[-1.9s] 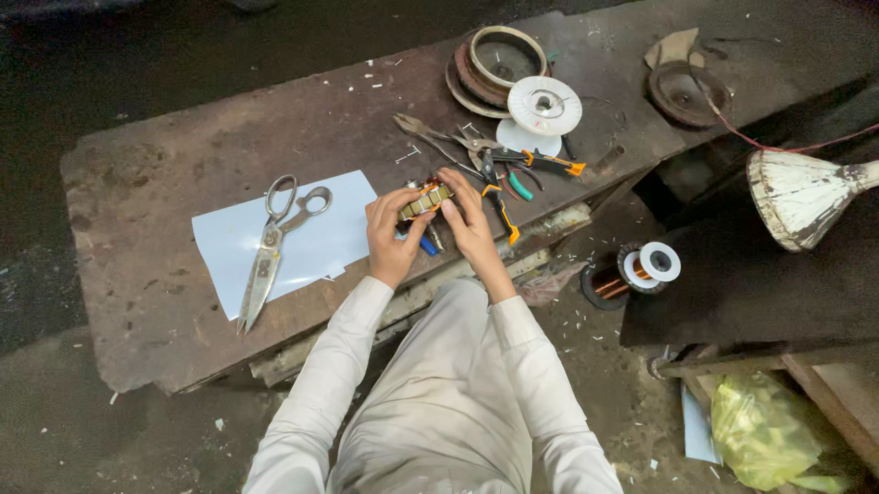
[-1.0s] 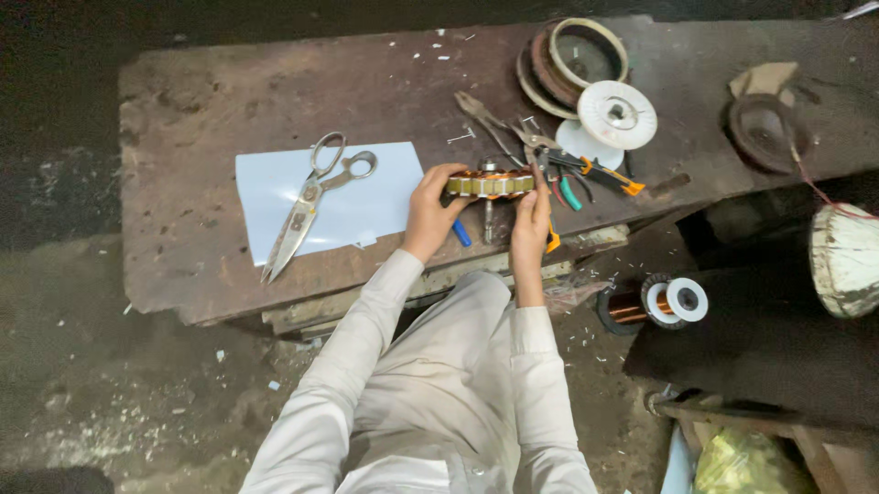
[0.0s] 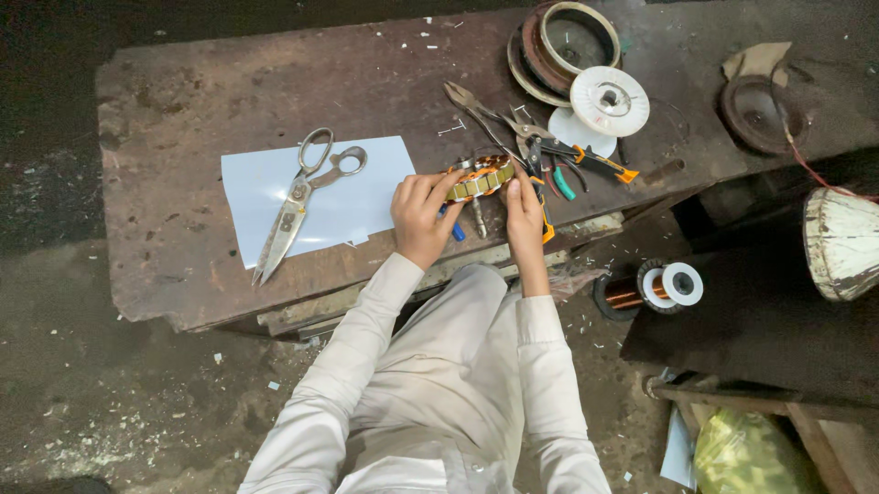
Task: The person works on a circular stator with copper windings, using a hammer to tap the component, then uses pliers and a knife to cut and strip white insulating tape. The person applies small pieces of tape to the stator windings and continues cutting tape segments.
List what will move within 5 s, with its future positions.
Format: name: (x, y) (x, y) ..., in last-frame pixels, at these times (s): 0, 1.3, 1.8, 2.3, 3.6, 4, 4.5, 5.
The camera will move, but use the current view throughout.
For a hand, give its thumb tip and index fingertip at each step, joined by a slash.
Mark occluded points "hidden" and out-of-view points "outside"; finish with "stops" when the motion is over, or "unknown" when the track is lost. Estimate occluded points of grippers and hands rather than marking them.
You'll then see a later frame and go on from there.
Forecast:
copper-wound stator with shaft: (477, 181) (483, 183) (500, 247) (486, 290) (424, 350) (422, 351) (410, 356) (411, 384)
left hand: (463, 200)/(459, 172) (478, 201)/(411, 129) (485, 219)/(480, 162) (461, 185)/(453, 165) (425, 348)/(419, 325) (422, 352)/(417, 331) (413, 360)/(405, 340) (398, 409)/(393, 381)
right hand: (513, 168)/(509, 143) (480, 194)/(477, 185) (514, 271)/(509, 287) (488, 354)/(472, 294) (413, 367)/(398, 362) (401, 366)/(389, 366) (403, 383)/(423, 395) (410, 423)/(408, 412)

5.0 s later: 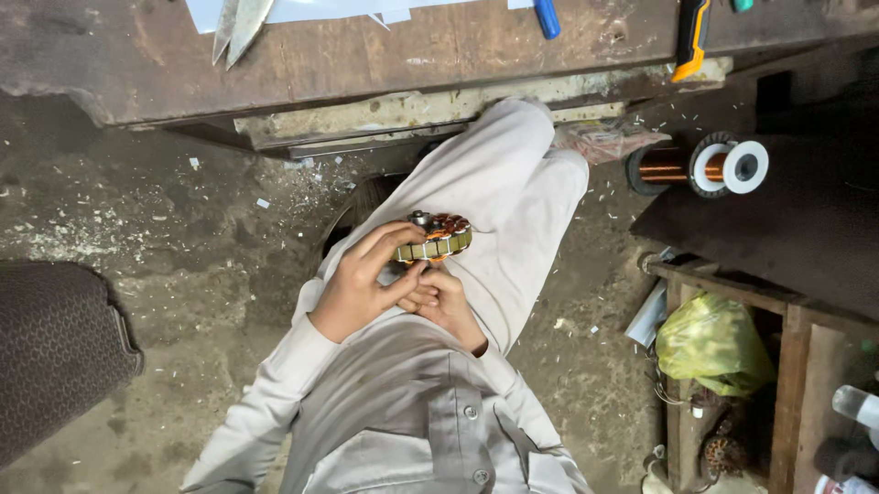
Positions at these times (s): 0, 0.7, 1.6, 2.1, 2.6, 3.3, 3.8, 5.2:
copper-wound stator with shaft: (433, 240) (429, 230) (427, 230) (432, 247) (444, 255) (428, 231) (422, 219) (431, 267)
bare steel pliers: hidden hidden hidden hidden hidden outside outside (515, 277)
left hand: (420, 270)/(417, 238) (430, 268)/(430, 224) (429, 256)/(430, 218) (423, 273)/(429, 238) (446, 274)/(460, 235) (434, 248)/(437, 214) (432, 236)/(428, 204) (436, 289)/(423, 252)
right hand: (422, 277)/(421, 265) (411, 273)/(407, 252) (408, 277)/(409, 273) (406, 298)/(406, 296) (404, 306)/(401, 289) outside outside (530, 297)/(535, 265)

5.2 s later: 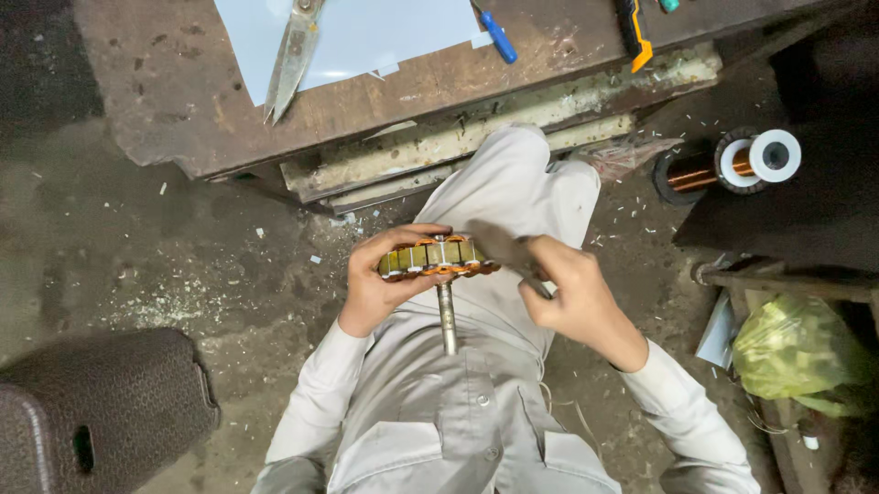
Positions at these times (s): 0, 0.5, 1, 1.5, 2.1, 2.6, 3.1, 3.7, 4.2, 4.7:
copper-wound stator with shaft: (439, 257) (446, 261) (448, 250) (425, 230) (372, 184) (349, 175) (381, 156) (388, 189) (366, 176) (345, 182)
bare steel pliers: (519, 261) (517, 269) (593, 270) (637, 272) (562, 286) (505, 259) (472, 206) (603, 180) (520, 239) (594, 196)
left hand: (447, 276)/(431, 244) (444, 279)/(432, 244) (431, 261)/(422, 220) (395, 234)/(403, 192) (329, 177)/(363, 136) (299, 169)/(330, 120) (334, 171)/(370, 135) (332, 182)/(369, 138) (308, 172)/(331, 129) (286, 182)/(315, 130)
right hand: (536, 277)/(534, 246) (550, 291)/(544, 253) (559, 282)/(571, 269) (563, 262)/(593, 249) (490, 237)/(520, 247) (457, 224)/(477, 215) (415, 219)/(450, 155) (576, 188)/(568, 140) (507, 252)/(540, 192) (515, 218)/(541, 190)

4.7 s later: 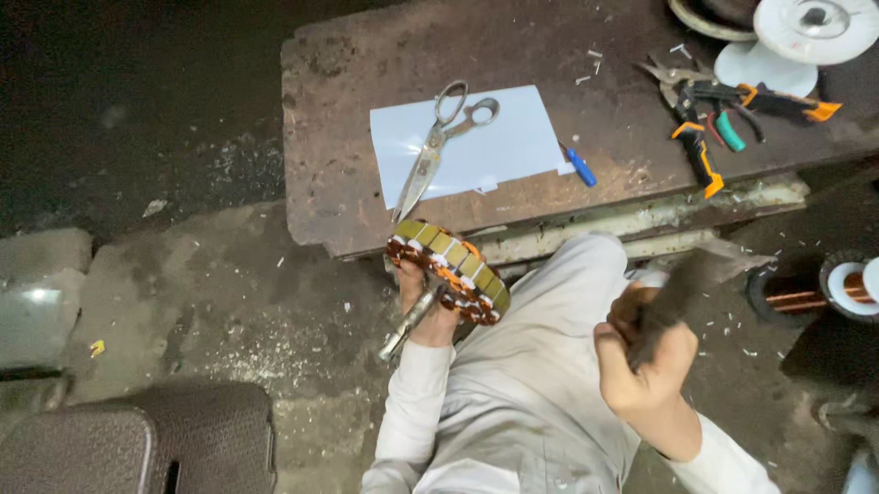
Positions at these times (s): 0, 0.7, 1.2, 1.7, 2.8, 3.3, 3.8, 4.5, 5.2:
copper-wound stator with shaft: (448, 270) (459, 253) (463, 229) (475, 207) (522, 275) (461, 250) (444, 265) (443, 250) (445, 237)
bare steel pliers: (670, 302) (545, 279) (709, 388) (562, 253) (631, 235) (542, 281) (560, 277) (543, 289) (598, 328)
left hand: (405, 266)/(430, 229) (410, 253)/(434, 215) (415, 223)/(449, 188) (423, 202)/(460, 172) (515, 269)/(503, 230) (431, 242)/(433, 199) (405, 260)/(416, 219) (399, 245)/(421, 203) (395, 237)/(419, 205)
right hand: (595, 314)/(619, 291) (562, 319)/(575, 299) (600, 310)/(635, 300) (545, 292)/(558, 263) (552, 279)/(581, 233) (557, 310)/(575, 302) (565, 320)/(589, 303) (535, 312)/(562, 309) (559, 312)/(579, 304)

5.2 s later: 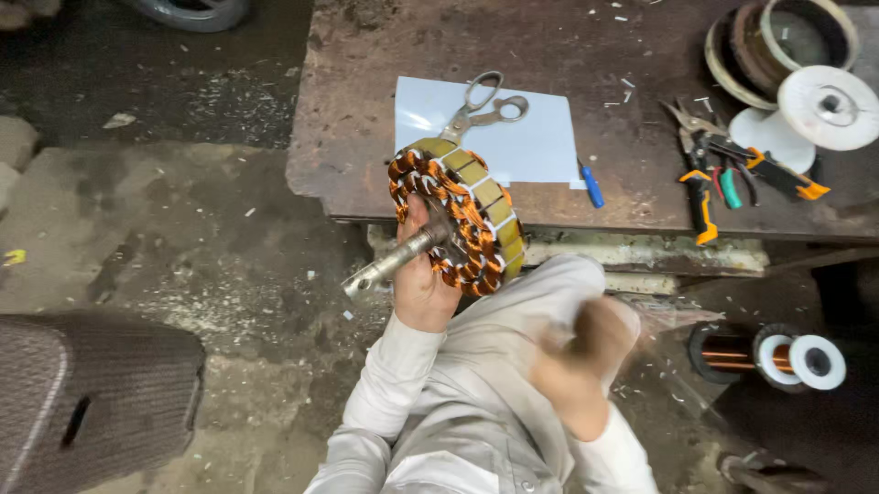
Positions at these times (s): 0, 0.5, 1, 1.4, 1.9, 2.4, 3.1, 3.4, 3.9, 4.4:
copper-wound stator with shaft: (456, 218) (458, 207) (538, 249) (515, 285) (383, 246) (415, 249) (440, 244) (438, 251) (476, 218) (535, 173)
bare steel pliers: (588, 342) (552, 285) (638, 313) (650, 269) (528, 316) (528, 327) (536, 297) (518, 281) (604, 178) (608, 141)
left hand: (407, 206)/(438, 180) (411, 187)/(446, 157) (498, 239)/(533, 220) (489, 266)/(492, 222) (336, 224)/(379, 208) (378, 222)/(418, 211) (412, 223)/(435, 214) (406, 228)/(420, 212) (470, 194)/(462, 176) (553, 161)/(530, 153)
right hand: (551, 319)/(575, 314) (517, 296)/(540, 292) (553, 296)/(611, 276) (546, 291)/(580, 259) (523, 323)/(532, 311) (526, 314)/(538, 315) (549, 302)/(555, 302) (518, 298)/(528, 288) (591, 201)/(620, 180) (603, 166)/(628, 151)

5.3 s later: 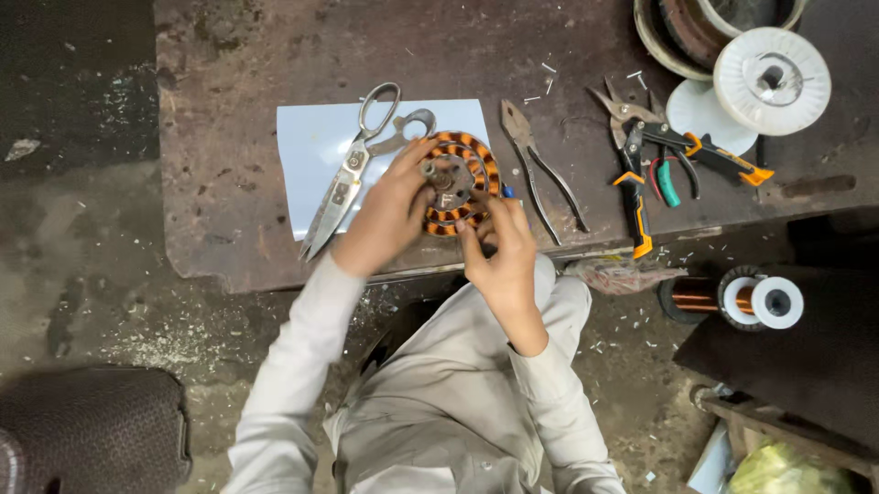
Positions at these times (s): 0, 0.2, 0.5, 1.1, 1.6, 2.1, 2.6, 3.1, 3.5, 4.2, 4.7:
left hand: (429, 193)/(450, 159) (423, 187)/(462, 164) (418, 222)/(405, 192) (442, 252)/(436, 207) (465, 208)/(449, 187) (457, 208)/(436, 202) (460, 350)/(453, 339) (362, 278)/(349, 262) (461, 286)/(470, 277) (446, 296)/(467, 257) (475, 232)/(482, 218)
right hand: (461, 225)/(475, 194) (459, 214)/(481, 185) (452, 210)/(472, 195) (489, 285)/(492, 282) (450, 366)/(456, 364) (435, 446)/(444, 439) (515, 321)/(529, 294) (436, 294)/(440, 288) (449, 367)/(447, 364) (473, 263)/(473, 254) (579, 210)/(584, 220)

